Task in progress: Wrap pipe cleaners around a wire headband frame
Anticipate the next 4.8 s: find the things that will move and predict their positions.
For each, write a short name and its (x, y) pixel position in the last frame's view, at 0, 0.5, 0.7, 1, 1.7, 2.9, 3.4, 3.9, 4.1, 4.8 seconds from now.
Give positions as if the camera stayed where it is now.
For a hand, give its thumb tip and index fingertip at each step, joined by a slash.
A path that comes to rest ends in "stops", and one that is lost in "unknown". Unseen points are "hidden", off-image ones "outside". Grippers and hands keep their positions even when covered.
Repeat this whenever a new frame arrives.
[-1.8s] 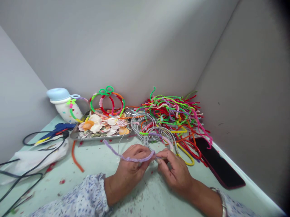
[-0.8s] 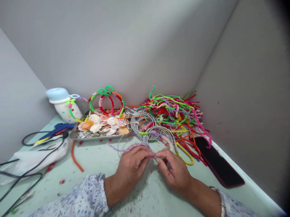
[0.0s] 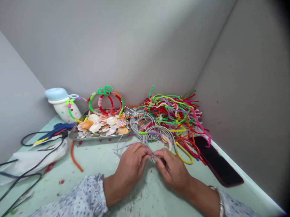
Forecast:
lavender pipe cleaner: (131, 145) (129, 146) (129, 147) (151, 157) (146, 148) (141, 141) (147, 153) (145, 152) (146, 152) (136, 151)
partly wrapped wire headband: (166, 138) (166, 137) (166, 137) (166, 139) (165, 139) (164, 143) (165, 140) (170, 135) (172, 135) (165, 141)
left hand: (150, 154)/(152, 156) (150, 155)/(153, 156) (151, 156)/(153, 159) (152, 158)/(153, 159) (137, 147)/(142, 133) (156, 158)/(157, 154) (155, 157)/(152, 162) (155, 158)/(150, 164) (155, 158)/(150, 163) (158, 179)/(165, 172)
right hand: (157, 159)/(153, 156) (158, 159)/(154, 156) (159, 160)/(154, 157) (159, 160)/(153, 156) (167, 154)/(161, 153) (162, 158)/(157, 154) (160, 161)/(156, 157) (161, 162)/(155, 157) (161, 161)/(154, 156) (168, 153)/(165, 146)

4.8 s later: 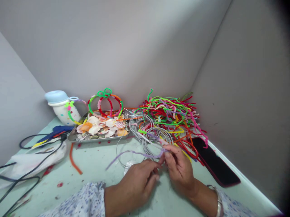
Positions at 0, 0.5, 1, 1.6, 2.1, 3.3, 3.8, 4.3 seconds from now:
lavender pipe cleaner: (135, 153) (144, 138) (155, 139) (147, 144) (139, 140) (143, 143) (143, 143) (145, 145)
left hand: (157, 180)/(163, 173) (145, 161)/(159, 153) (149, 157)/(153, 154) (148, 159)/(156, 158) (148, 161)/(153, 159) (151, 157)/(149, 163) (151, 156)/(149, 164) (150, 158)/(150, 157)
right hand: (167, 154)/(163, 147) (165, 155)/(160, 150) (159, 161)/(154, 158) (159, 163)/(154, 160) (158, 163)/(153, 160) (158, 165)/(152, 163) (157, 165)/(152, 162) (159, 161)/(155, 158)

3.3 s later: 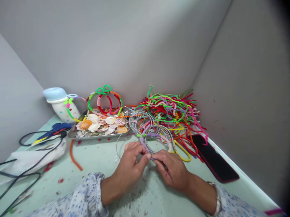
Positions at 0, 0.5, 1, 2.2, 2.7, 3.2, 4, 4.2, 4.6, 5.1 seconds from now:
lavender pipe cleaner: (142, 140) (142, 140) (144, 142) (143, 140) (144, 140) (144, 142) (144, 142) (144, 142) (144, 142) (152, 154)
left hand: (150, 154)/(148, 160) (150, 153)/(149, 160) (149, 154)/(150, 154) (151, 154)/(153, 155) (151, 154)/(153, 154) (152, 154)/(152, 156) (151, 155)/(151, 161) (151, 155)/(151, 160) (150, 155)/(152, 160) (149, 155)/(152, 153)

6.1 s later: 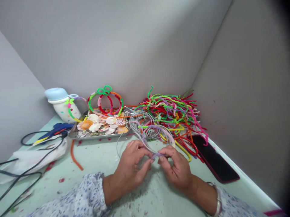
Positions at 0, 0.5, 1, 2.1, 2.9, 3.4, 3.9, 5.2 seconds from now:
lavender pipe cleaner: (154, 156) (155, 155) (152, 153) (151, 155) (141, 152) (132, 177) (127, 170) (138, 143)
partly wrapped wire headband: (169, 134) (169, 134) (168, 135) (174, 130) (171, 134) (165, 142) (165, 139) (165, 136)
left hand: (151, 159)/(153, 158) (151, 159)/(157, 155) (153, 156)/(155, 159) (152, 154)/(150, 163) (153, 167)/(159, 164) (150, 156)/(152, 154) (150, 155)/(151, 156) (150, 153)/(147, 162)
right hand: (162, 157)/(159, 154) (164, 151)/(161, 148) (159, 155)/(156, 153) (159, 157)/(153, 154) (164, 150)/(162, 147) (158, 158)/(154, 156) (158, 159)/(154, 157) (157, 164)/(152, 162)

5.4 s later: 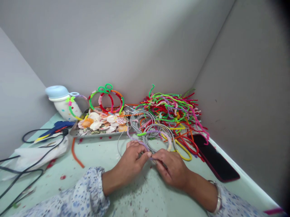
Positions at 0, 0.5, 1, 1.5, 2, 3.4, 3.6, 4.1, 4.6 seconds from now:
lavender pipe cleaner: (138, 141) (144, 138) (142, 138) (141, 138) (141, 139) (153, 155) (153, 154) (153, 154) (150, 150)
left hand: (152, 151)/(149, 159) (150, 153)/(152, 152) (150, 153)/(155, 153) (150, 152)/(155, 153) (151, 153)/(154, 153) (152, 155)/(154, 158) (152, 154)/(153, 157) (151, 155)/(156, 156) (147, 150)/(150, 147)
right hand: (158, 162)/(153, 160) (160, 154)/(157, 152) (160, 155)/(156, 153) (160, 155)/(156, 154) (160, 156)/(156, 154) (159, 158)/(156, 155) (160, 157)/(156, 155) (161, 155)/(157, 154) (165, 149)/(162, 146)

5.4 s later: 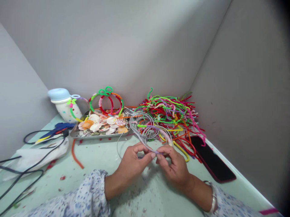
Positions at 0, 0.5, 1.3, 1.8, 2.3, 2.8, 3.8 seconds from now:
lavender pipe cleaner: (152, 151) (158, 156) (156, 149) (167, 130) (184, 138) (147, 170) (140, 178)
partly wrapped wire headband: (166, 135) (173, 134) (165, 128) (158, 157) (157, 151) (159, 134) (156, 134)
left hand: (155, 153)/(155, 157) (164, 157)/(162, 164) (161, 168)/(167, 166) (153, 155)/(157, 148) (156, 157)/(159, 153) (143, 156)/(149, 152) (148, 156)/(149, 156)
right hand: (160, 155)/(158, 154) (166, 156)/(163, 155) (171, 134)/(167, 134) (161, 140)/(157, 144) (164, 139)/(160, 140) (160, 147)/(157, 145) (155, 158)/(150, 156)

